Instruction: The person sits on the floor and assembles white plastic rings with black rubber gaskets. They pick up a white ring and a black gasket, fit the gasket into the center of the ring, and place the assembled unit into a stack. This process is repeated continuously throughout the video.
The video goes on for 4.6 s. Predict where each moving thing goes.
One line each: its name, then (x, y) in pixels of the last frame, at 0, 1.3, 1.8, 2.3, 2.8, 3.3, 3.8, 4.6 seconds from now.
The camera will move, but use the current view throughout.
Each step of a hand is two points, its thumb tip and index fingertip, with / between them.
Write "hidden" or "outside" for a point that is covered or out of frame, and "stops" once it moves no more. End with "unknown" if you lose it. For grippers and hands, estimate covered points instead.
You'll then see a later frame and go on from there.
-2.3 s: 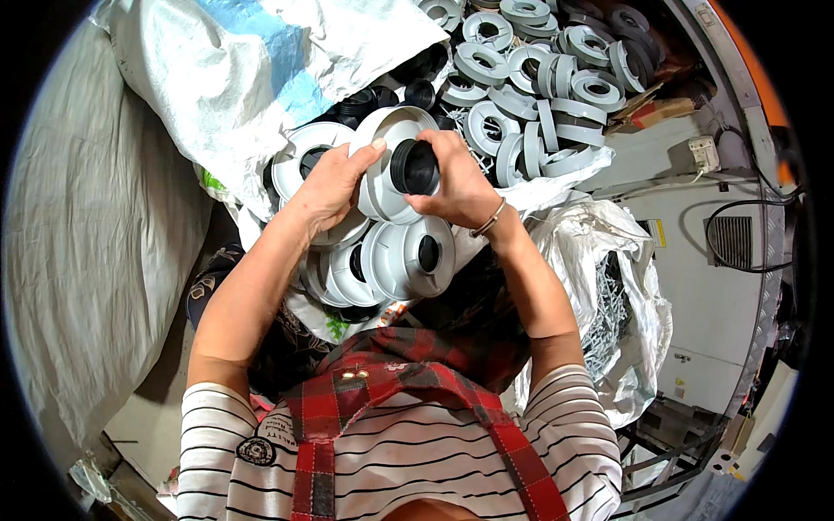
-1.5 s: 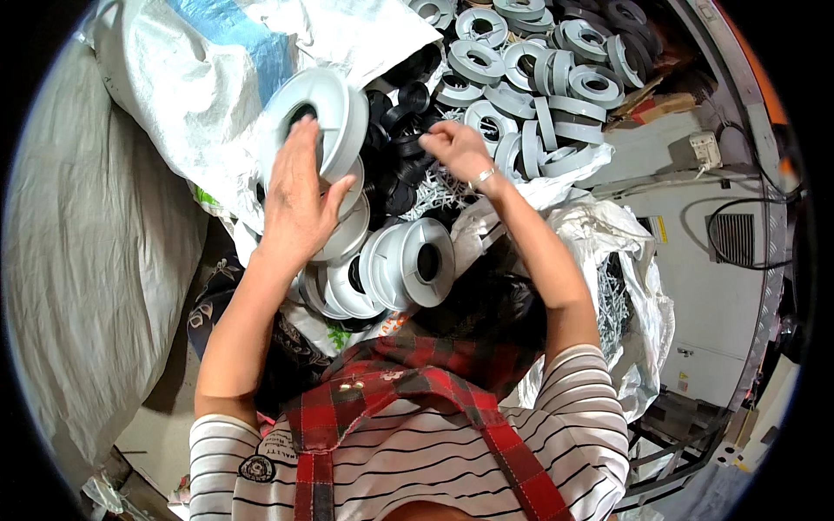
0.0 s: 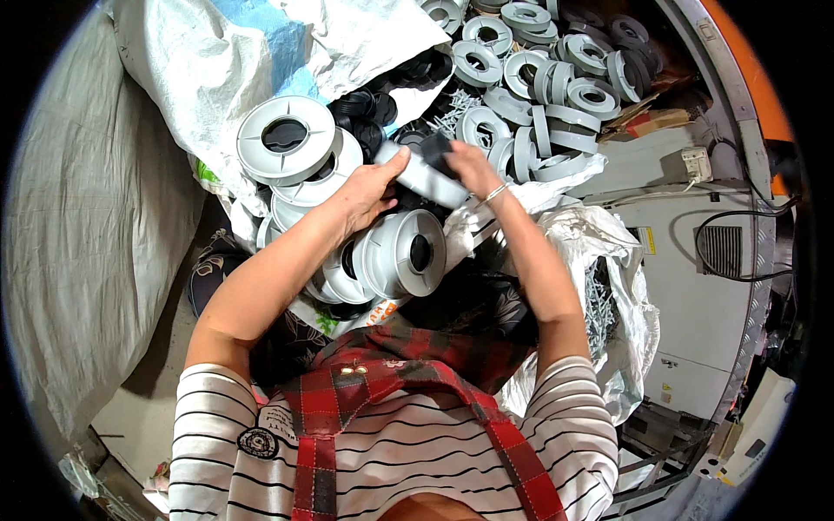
white plastic ring: (422, 175) (399, 145) (285, 105) (283, 121) stops
black rubber gasket: (437, 151) (412, 146) (272, 112) (282, 109) (282, 109) (282, 109) (282, 109) hidden
white plastic ring: (483, 132) (483, 132) (480, 130) (385, 118) (364, 122) (382, 153) (391, 117) (278, 88)
black rubber gasket: hidden hidden hidden hidden (428, 121) (404, 157) (410, 129) (277, 80)
white plastic ring: (503, 158) (503, 158) (503, 158) (503, 158) (503, 158) (503, 158) (503, 158) (391, 127)
left hand: (404, 154)/(408, 169) (391, 151)/(390, 136) (328, 122)/(320, 109) (355, 107)/(362, 106) (365, 111)/(373, 118) (375, 129)/(385, 141) (393, 150)/(381, 118) (375, 111)/(381, 125)
right hand: (439, 159)/(434, 159) (414, 157)/(406, 186) (461, 146)/(483, 138) (434, 87)/(418, 92) (442, 119)/(444, 115) (401, 186)/(413, 124) (419, 135)/(405, 163) (426, 170)/(425, 138)

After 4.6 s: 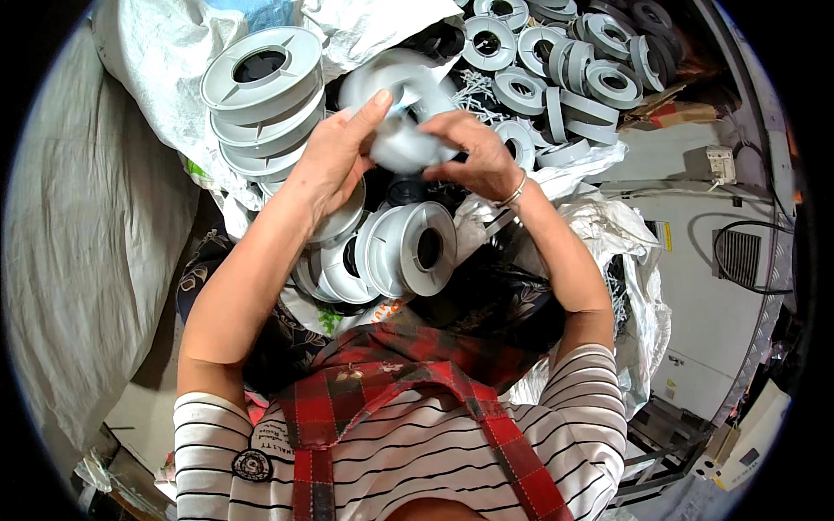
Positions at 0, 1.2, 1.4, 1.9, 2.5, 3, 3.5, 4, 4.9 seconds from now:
white plastic ring: (399, 112) (397, 142) (392, 128) (255, 50) (253, 40) stops
black rubber gasket: hidden (426, 140) (420, 132) (249, 45) (238, 38) (238, 38) (238, 38) (238, 38) hidden
white plastic ring: (513, 143) (513, 143) (513, 143) (516, 150) (404, 115) (363, 113) (395, 148) (409, 95) (248, 7)
black rubber gasket: hidden hidden hidden hidden hidden (441, 113) (418, 157) (431, 112) hidden
left hand: (378, 96)/(387, 111) (395, 124)/(410, 135) (398, 121)/(408, 129) (305, 78)/(276, 28) (368, 98)/(381, 103) (363, 96)/(370, 102) (382, 116)/(398, 133) (422, 141)/(398, 92) (344, 61)/(346, 16)
right hand: (439, 160)/(438, 123) (415, 162)/(428, 136) (414, 152)/(426, 151) (487, 143)/(513, 141) (444, 100)/(431, 93) (450, 105)/(455, 99) (421, 193)/(411, 121) (441, 121)/(418, 147) (527, 98)/(524, 113)

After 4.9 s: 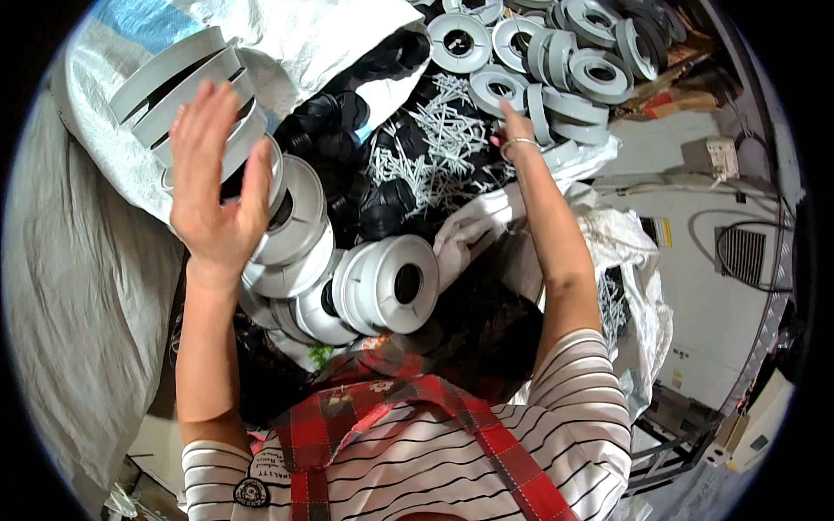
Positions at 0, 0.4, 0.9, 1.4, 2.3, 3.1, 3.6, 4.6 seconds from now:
white plastic ring: (537, 113) (532, 117) (343, 151) (278, 172) (299, 219) (311, 198) (334, 292) (334, 292)
black rubber gasket: hidden hidden hidden (397, 90) (331, 205) (336, 253) (340, 280) (340, 280)
white plastic ring: hidden hidden (388, 198) (388, 198) (388, 198) (388, 198) (403, 144) (283, 184)
left hand: (255, 136)/(237, 90) (289, 150)/(287, 106) (312, 155)/(318, 151) (307, 158)/(307, 153) (297, 218)/(318, 201) (328, 267)/(312, 191) (347, 251)/(337, 206) (243, 178)/(291, 160)
right hand: (496, 100)/(495, 115) (505, 115)/(500, 126) (405, 123)/(405, 140) (397, 97)/(407, 94) (347, 216)/(364, 205) (409, 132)/(416, 130) (421, 105)/(415, 119) (325, 214)/(334, 136)

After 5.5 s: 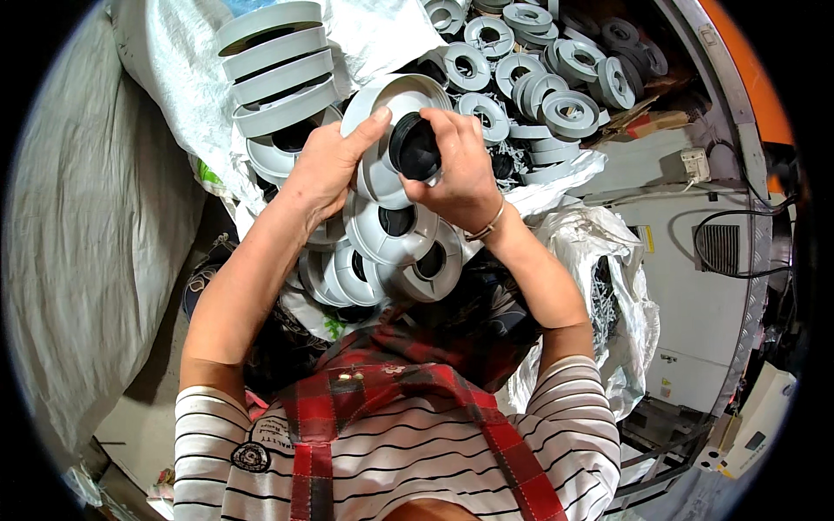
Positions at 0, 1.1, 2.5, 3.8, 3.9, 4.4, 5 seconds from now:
white plastic ring: (395, 138) (405, 210) (460, 159) stops
black rubber gasket: (416, 146) (410, 209) (465, 156) stops
white plastic ring: (483, 119) (480, 115) (351, 100) (411, 132) (401, 155) (406, 178) (406, 178)
black rubber gasket: hidden hidden (427, 110) (405, 129) (402, 156) (407, 172) (407, 172)
white plastic ring: hidden hidden hidden (529, 133) (518, 140) (397, 96) (397, 108)
left hand: (381, 111)/(393, 125) (415, 254)/(426, 199) (363, 105)/(353, 101) (424, 186)/(416, 135) (432, 202)/(426, 156) (388, 99)/(390, 100) (392, 98)/(403, 106)
right hand: (414, 169)/(425, 113) (467, 122)/(485, 113) (434, 107)/(441, 104) (492, 118)/(502, 116) (529, 134)/(539, 126) (441, 82)/(439, 90) (448, 84)/(448, 77)

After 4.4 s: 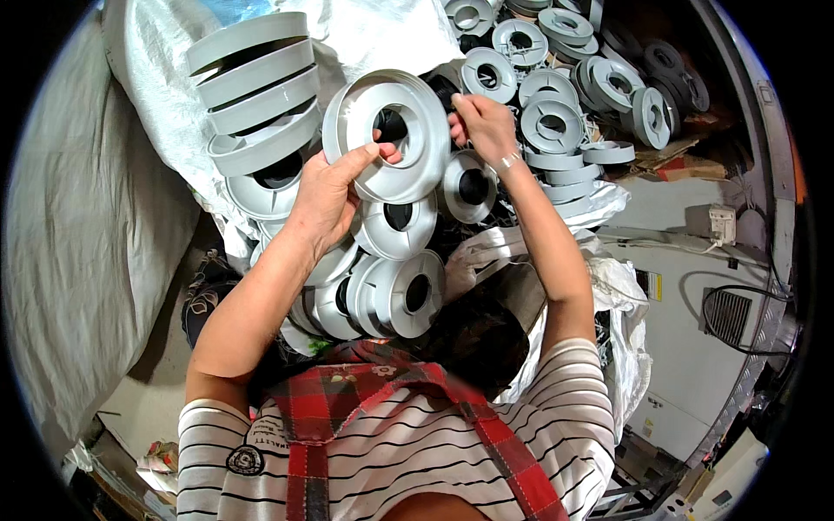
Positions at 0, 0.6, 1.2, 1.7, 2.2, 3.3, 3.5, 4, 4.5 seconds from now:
white plastic ring: (387, 135) (387, 148) (417, 183) (433, 191) (431, 227) (431, 227) (431, 227) (431, 227) hidden
black rubber gasket: hidden (443, 123) (446, 192) (435, 188) (434, 223) (434, 223) (434, 223) hidden hidden
white plastic ring: (554, 160) (554, 160) (554, 160) (554, 160) (528, 174) (422, 128) (417, 133) (379, 172) (387, 157)
left hand: (374, 141)/(381, 136) (378, 142)/(393, 148) (404, 183)/(424, 184) (418, 271)/(441, 206) (430, 225)/(430, 217) (356, 136)/(344, 120) (367, 152)/(357, 118) (364, 178)/(376, 158) (388, 225)/(376, 158)
right hand: (453, 103)/(449, 112) (457, 111)/(459, 100) (436, 218)/(453, 165) (526, 161)/(543, 166) (538, 160)/(542, 169) (441, 133)/(437, 103) (418, 143)/(430, 112) (412, 221)/(392, 154) (430, 180)/(418, 205)

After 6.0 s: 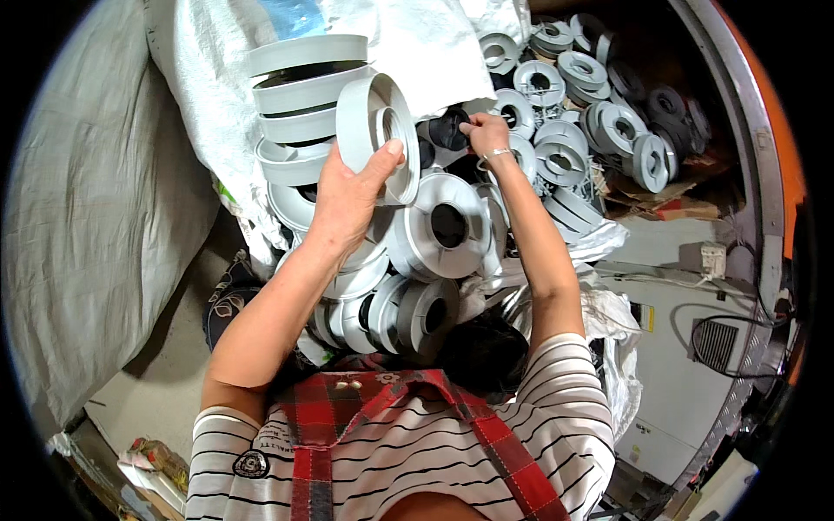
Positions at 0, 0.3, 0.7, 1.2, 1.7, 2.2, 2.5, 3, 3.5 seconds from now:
white plastic ring: (378, 137) (430, 161) (425, 184) (428, 166) (445, 229) stops
black rubber gasket: (450, 129) (454, 160) (444, 194) (447, 210) (450, 225) stops
white plastic ring: (519, 162) (519, 162) (519, 162) (519, 162) (509, 162) (421, 118) (351, 107) (377, 135) (328, 155)
black rubber gasket: hidden hidden hidden hidden hidden hidden (441, 128) (418, 125) (382, 137)
left hand: (394, 140)/(393, 141) (418, 152)/(430, 147) (409, 171)/(426, 174) (438, 243)/(424, 178) (417, 205)/(420, 174) (381, 124)/(397, 113) (351, 116)/(353, 107) (357, 138)/(379, 129) (325, 151)/(356, 137)
right hand: (460, 126)/(462, 127) (468, 152)/(474, 147) (466, 231)/(444, 173) (532, 130)/(523, 149) (487, 169)/(510, 161) (484, 91)/(461, 103) (444, 138)/(446, 131) (413, 170)/(427, 84) (399, 142)/(427, 171)

